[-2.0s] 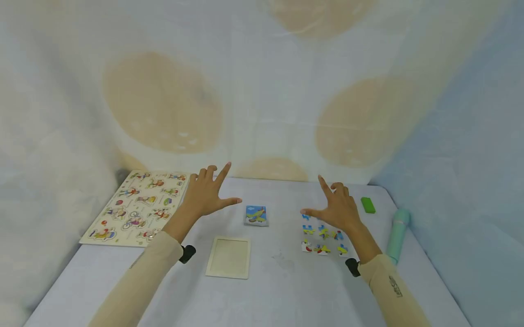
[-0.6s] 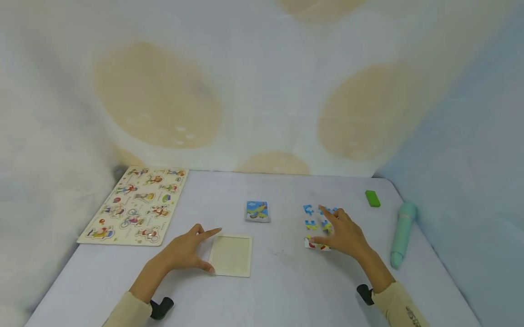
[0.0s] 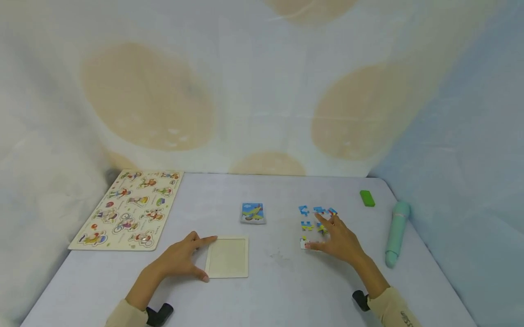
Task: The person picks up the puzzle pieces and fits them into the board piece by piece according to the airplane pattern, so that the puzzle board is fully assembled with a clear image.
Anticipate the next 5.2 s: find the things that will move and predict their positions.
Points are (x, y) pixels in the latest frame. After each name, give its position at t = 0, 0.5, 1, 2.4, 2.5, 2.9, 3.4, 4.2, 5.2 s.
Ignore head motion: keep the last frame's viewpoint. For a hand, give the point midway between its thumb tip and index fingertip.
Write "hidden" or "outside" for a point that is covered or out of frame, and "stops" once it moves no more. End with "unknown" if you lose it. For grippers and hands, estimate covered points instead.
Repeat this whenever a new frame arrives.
square wooden puzzle tray: (227, 258) (227, 258) (230, 257) (235, 256) stops
blue corner puzzle piece with cloud: (304, 211) (304, 211) (304, 211) (305, 211) (306, 212) (306, 212) (304, 211) (283, 223) (250, 242)
right hand: (313, 230) (313, 224) (311, 213) (307, 212) (307, 212) (307, 213) (305, 212) (285, 226) (252, 244)

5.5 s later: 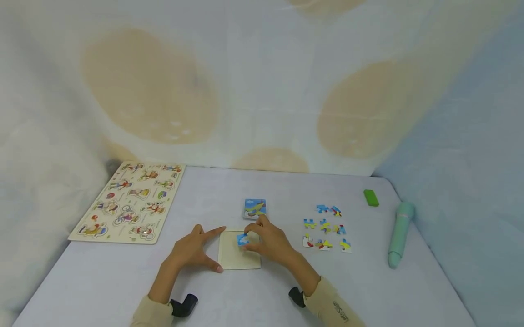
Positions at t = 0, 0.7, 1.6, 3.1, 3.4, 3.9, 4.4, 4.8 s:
blue corner puzzle piece with cloud: (243, 240) (232, 241) stops
right hand: (245, 242) (232, 242) (229, 252) (271, 229) (295, 217) (312, 213) (321, 211) (324, 210)

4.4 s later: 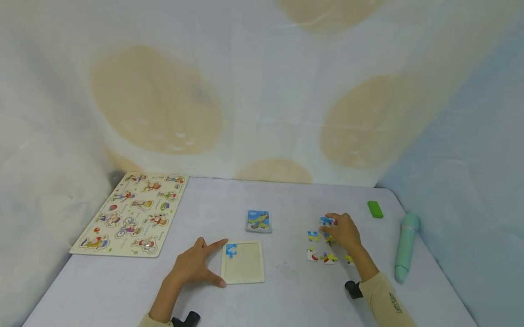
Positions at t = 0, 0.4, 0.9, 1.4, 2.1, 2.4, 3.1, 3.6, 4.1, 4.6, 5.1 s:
blue puzzle piece with red tab: (327, 221) (327, 221) (327, 221) (328, 221) (323, 219) (310, 222) (285, 232) (260, 241) (247, 246) (241, 247) (241, 247)
right hand: (325, 222) (327, 221) (327, 221) (328, 223) (322, 220) (310, 224) (284, 234) (260, 243) (248, 248) (244, 250) (242, 250)

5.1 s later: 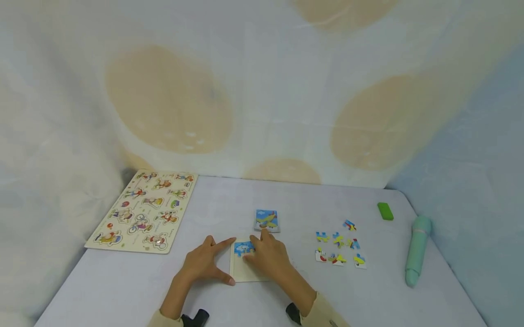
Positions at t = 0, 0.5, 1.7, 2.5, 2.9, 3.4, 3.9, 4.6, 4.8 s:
right hand: (250, 249) (251, 259) (249, 259) (251, 252) (286, 237) (343, 230) (357, 230) stops

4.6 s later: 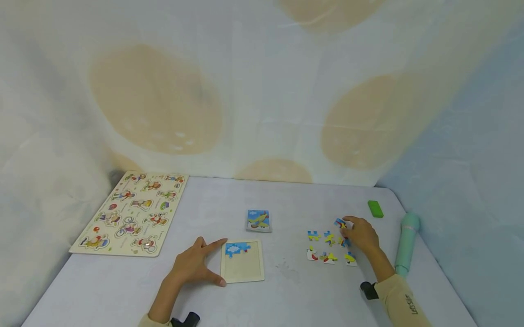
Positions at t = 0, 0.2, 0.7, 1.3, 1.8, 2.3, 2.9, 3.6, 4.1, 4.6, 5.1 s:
blue, red and yellow corner puzzle piece: (341, 223) (341, 223) (340, 224) (340, 224) (340, 225) (344, 227) (347, 226) (324, 232) (301, 240) (288, 245) (276, 248)
right hand: (345, 225) (344, 226) (345, 227) (345, 228) (343, 226) (346, 229) (348, 230) (325, 235) (305, 243) (292, 249) (279, 250)

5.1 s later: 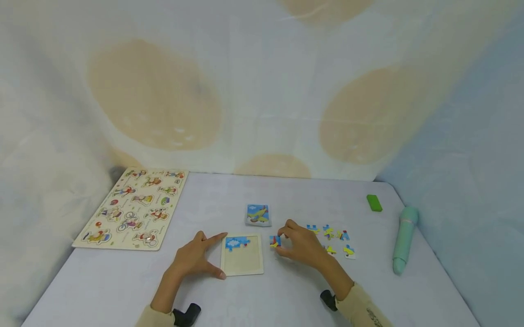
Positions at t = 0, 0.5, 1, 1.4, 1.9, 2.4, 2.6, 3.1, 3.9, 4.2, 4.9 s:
blue, red and yellow corner puzzle piece: (275, 242) (260, 244) (254, 241) stops
right hand: (278, 244) (263, 247) (256, 244) (254, 243) (252, 258) (253, 256) (260, 251) (293, 243) (314, 230) stops

